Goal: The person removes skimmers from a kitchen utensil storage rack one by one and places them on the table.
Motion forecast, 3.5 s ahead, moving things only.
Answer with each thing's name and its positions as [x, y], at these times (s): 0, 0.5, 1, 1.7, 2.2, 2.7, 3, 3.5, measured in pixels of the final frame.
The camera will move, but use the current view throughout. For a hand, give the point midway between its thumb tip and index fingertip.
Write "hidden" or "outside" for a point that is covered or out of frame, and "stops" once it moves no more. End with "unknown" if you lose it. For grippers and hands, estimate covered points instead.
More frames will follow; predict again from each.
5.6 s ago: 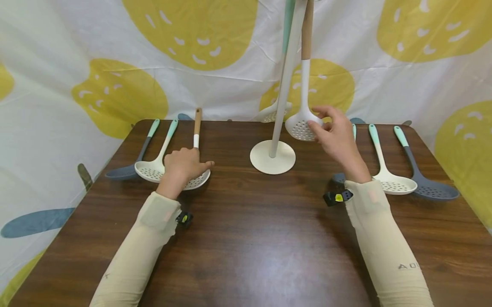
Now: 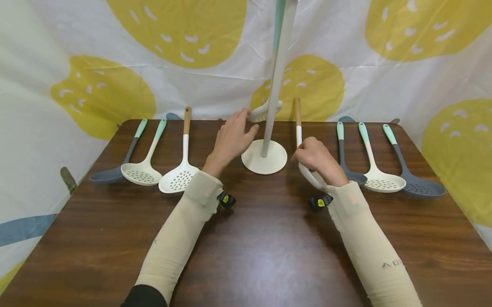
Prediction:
white skimmer with wooden handle: hidden [301, 143] [292, 149] stops
white skimmer with mint handle: [270, 87] [270, 87] [270, 87] [270, 85] [270, 83] [269, 75] [260, 64] [249, 60]

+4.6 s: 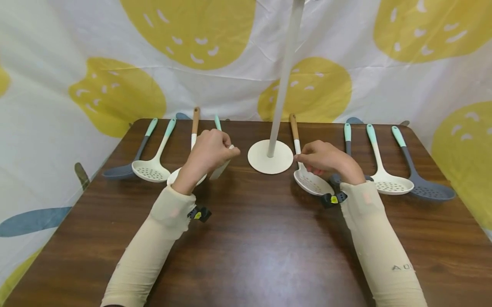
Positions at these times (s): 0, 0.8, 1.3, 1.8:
left hand: [226, 151] [235, 162] [241, 164] [243, 165]

